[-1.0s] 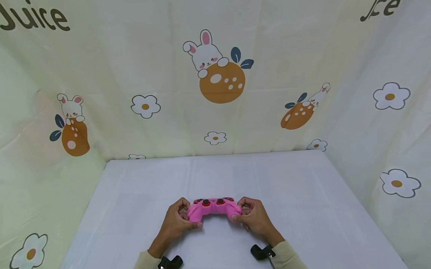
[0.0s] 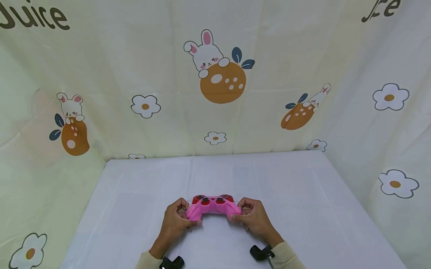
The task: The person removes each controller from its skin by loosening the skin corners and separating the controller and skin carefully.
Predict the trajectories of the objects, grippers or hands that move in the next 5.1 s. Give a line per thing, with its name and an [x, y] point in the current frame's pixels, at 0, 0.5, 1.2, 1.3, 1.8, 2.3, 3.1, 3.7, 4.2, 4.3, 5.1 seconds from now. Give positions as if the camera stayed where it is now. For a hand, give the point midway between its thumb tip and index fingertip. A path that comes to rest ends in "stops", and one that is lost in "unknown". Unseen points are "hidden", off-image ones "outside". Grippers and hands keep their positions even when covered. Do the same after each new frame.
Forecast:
left hand: [203, 213] [203, 211] [206, 208] [205, 204] [211, 193] [214, 192] stops
right hand: [240, 211] [239, 210] [237, 207] [236, 205] [225, 196] [224, 193] [222, 197] [223, 198] [222, 192] [223, 192] [219, 200]

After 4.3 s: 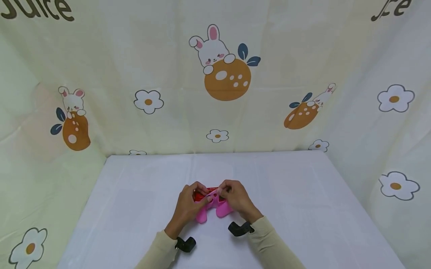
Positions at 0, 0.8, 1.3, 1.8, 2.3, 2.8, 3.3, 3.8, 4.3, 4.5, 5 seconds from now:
pink silicone controller skin: [213, 204] [213, 206] [211, 209] [211, 211] stops
red game controller: [209, 192] [210, 193] [205, 195] [202, 196] [203, 197] [208, 194] [216, 195] [216, 193] [216, 192] [217, 191] [220, 191]
left hand: [217, 193] [216, 194] [214, 192] [214, 194] [214, 195] [211, 200] [207, 209] [207, 207] [205, 205] [204, 204] [208, 207]
right hand: [225, 190] [221, 199] [215, 195] [214, 192] [213, 198] [216, 200] [230, 207] [229, 213] stops

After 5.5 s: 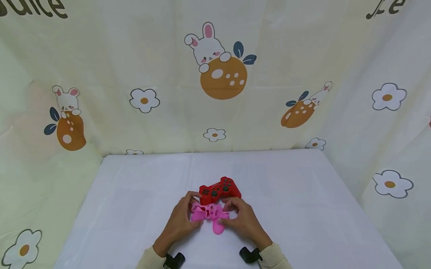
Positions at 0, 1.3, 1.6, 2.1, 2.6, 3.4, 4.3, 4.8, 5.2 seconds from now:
pink silicone controller skin: [210, 213] [209, 219] [208, 219] [205, 220] [205, 219] [210, 218] [216, 221] [208, 220] [208, 220]
red game controller: [220, 191] [227, 186] stops
left hand: [210, 206] [198, 209] [196, 211] [195, 215] [193, 220] [207, 206] [220, 203] [199, 206] [199, 208]
right hand: [229, 212] [229, 206] [215, 203] [208, 202] [208, 199] [237, 205] [235, 222] [235, 218] [236, 222]

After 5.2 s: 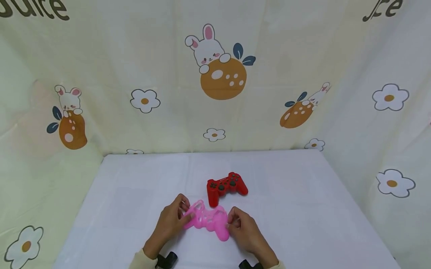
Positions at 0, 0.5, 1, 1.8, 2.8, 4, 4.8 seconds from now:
pink silicone controller skin: [207, 219] [207, 221] [207, 223] [197, 214] [159, 189] [152, 181] [156, 190]
left hand: [199, 207] [198, 210] [198, 214] [186, 208] [149, 187] [146, 177] [150, 183]
right hand: [235, 221] [230, 220] [229, 220] [221, 212] [188, 186] [177, 181] [180, 189]

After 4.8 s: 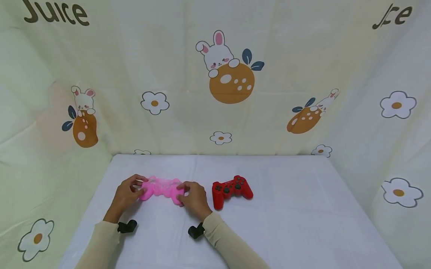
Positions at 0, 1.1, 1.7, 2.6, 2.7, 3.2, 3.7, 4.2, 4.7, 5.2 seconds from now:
red game controller: [232, 188] [232, 188] [232, 188] [232, 189] [232, 189] [232, 188] [233, 189] [240, 185] [245, 184] [244, 185]
left hand: [156, 183] [178, 172] [207, 181] [225, 188] [226, 188] [229, 188] [229, 188] [237, 182] [242, 182] [243, 184]
right hand: [186, 191] [201, 178] [233, 177] [242, 183] [242, 184] [245, 186] [246, 187] [254, 184] [259, 184] [259, 185]

